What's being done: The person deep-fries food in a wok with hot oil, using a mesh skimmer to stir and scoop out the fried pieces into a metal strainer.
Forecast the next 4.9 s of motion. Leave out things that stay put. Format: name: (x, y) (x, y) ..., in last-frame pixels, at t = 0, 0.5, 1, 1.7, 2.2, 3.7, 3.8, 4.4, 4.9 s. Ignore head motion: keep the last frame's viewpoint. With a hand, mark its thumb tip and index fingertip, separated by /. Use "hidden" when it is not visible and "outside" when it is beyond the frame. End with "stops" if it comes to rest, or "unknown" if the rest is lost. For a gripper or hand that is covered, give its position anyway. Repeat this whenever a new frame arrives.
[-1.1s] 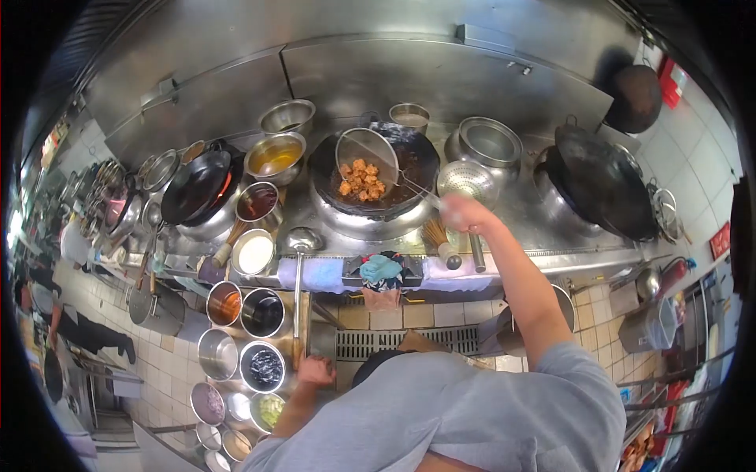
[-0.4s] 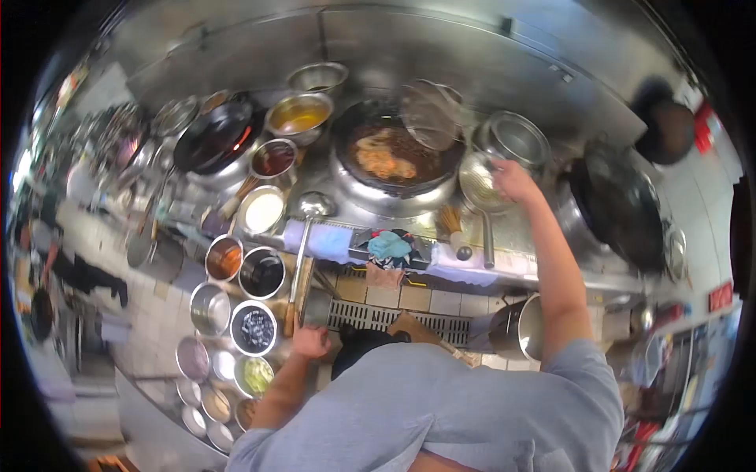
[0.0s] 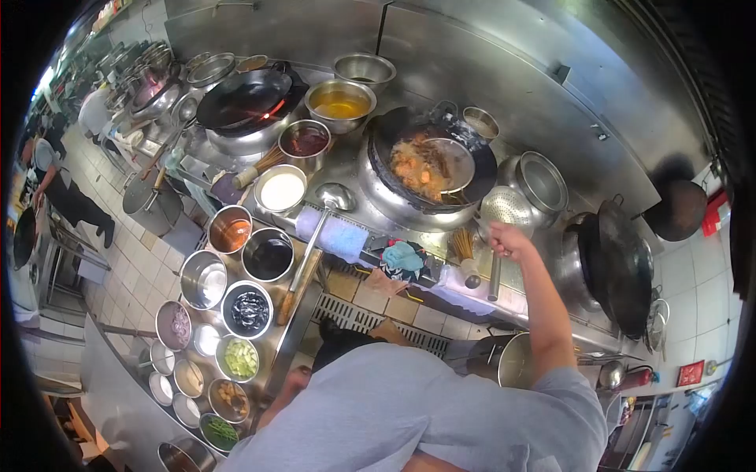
long-handled mesh skimmer: (445, 166) (418, 155) (544, 174) (572, 184) (494, 134) (576, 218) (591, 224) (589, 270) (536, 362)
golden fried food pieces: (421, 169) (398, 157) (501, 162) (501, 223) stops
left hand: (309, 371)/(306, 372) (306, 351)/(305, 353) (330, 335)/(326, 335) (360, 311)/(357, 310) (330, 332)/(331, 331) (346, 318)/(344, 313) (380, 315)/(378, 307) (422, 314)/(421, 303) (402, 313)/(399, 311)
right hand: (495, 231)/(487, 226) (480, 229)/(473, 229) (547, 274)/(542, 263) (561, 271)/(560, 263) (527, 194)/(525, 186) (562, 287)/(561, 280) (571, 294)/(571, 288) (568, 293)/(570, 291) (553, 310)/(558, 304)

